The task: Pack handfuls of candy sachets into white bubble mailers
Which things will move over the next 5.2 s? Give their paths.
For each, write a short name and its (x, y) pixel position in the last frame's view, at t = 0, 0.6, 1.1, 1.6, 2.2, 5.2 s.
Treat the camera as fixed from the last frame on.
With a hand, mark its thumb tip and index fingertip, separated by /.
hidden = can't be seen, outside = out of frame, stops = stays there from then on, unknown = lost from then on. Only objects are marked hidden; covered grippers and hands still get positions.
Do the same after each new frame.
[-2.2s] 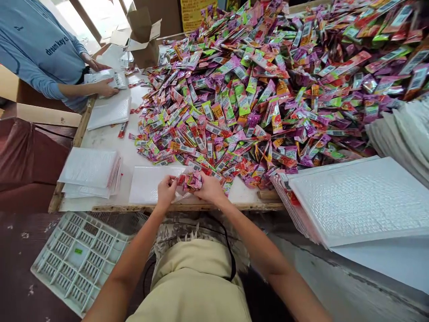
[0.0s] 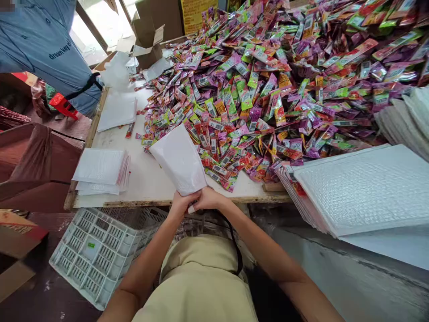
white bubble mailer: (180, 160) (176, 173) (176, 175) (172, 179) (174, 178) (188, 191)

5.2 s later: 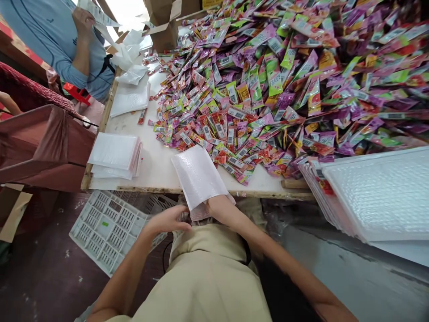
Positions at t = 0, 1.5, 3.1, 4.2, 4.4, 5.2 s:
white bubble mailer: (200, 181) (200, 177) (194, 171) (154, 107) (151, 104) (151, 104)
left hand: (190, 227)/(194, 215) (201, 196)/(213, 188) (183, 179)/(179, 178) (158, 114)/(154, 113) (172, 127)/(164, 120) (186, 143)/(175, 134)
right hand: (200, 199)/(199, 198) (281, 204)/(281, 201) (209, 176)/(211, 176) (226, 177)/(224, 174) (232, 174)/(229, 171) outside

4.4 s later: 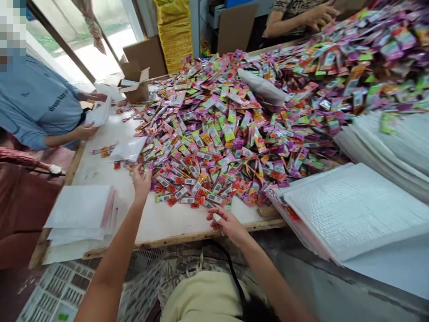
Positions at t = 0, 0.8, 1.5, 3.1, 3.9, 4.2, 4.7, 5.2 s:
white bubble mailer: (263, 88) (227, 37) (146, 125) stops
bunch of colorful candy sachets: hidden hidden (208, 185) (224, 182) (220, 188) (220, 188) (216, 188) (219, 165)
left hand: (151, 171)/(142, 165) (166, 184)/(154, 176) (181, 180)/(167, 172) unknown
right hand: (213, 216)/(211, 211) (245, 47)/(240, 42) (236, 168)/(237, 157) (236, 180)/(228, 176) (237, 187)/(234, 178) (240, 192)/(238, 184) (235, 194)/(229, 187) (221, 173)/(219, 158)

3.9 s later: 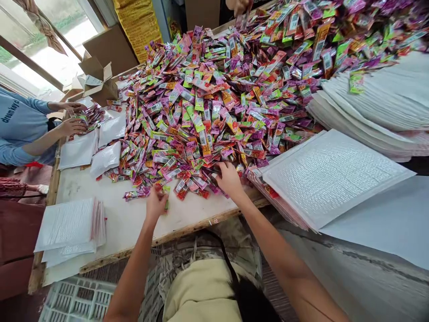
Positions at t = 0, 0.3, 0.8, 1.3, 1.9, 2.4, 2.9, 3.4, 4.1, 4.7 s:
bunch of colorful candy sachets: (198, 179) (198, 179) (195, 182) (195, 157) (196, 196) (199, 169) (191, 190) (191, 190) (191, 190) (192, 197)
left hand: (168, 193)/(163, 189) (180, 187)/(179, 185) (180, 176)/(177, 167) (196, 162)/(193, 152) (169, 208)/(169, 199) (198, 182)/(192, 166) (161, 220)/(161, 220) unknown
right hand: (218, 175)/(214, 167) (222, 180)/(219, 172) (215, 184)/(209, 177) (198, 165)/(194, 150) (220, 194)/(214, 183) (206, 178)/(201, 161) (219, 198)/(209, 190) (221, 198)/(210, 190) (215, 199)/(211, 194) (213, 195)/(213, 191)

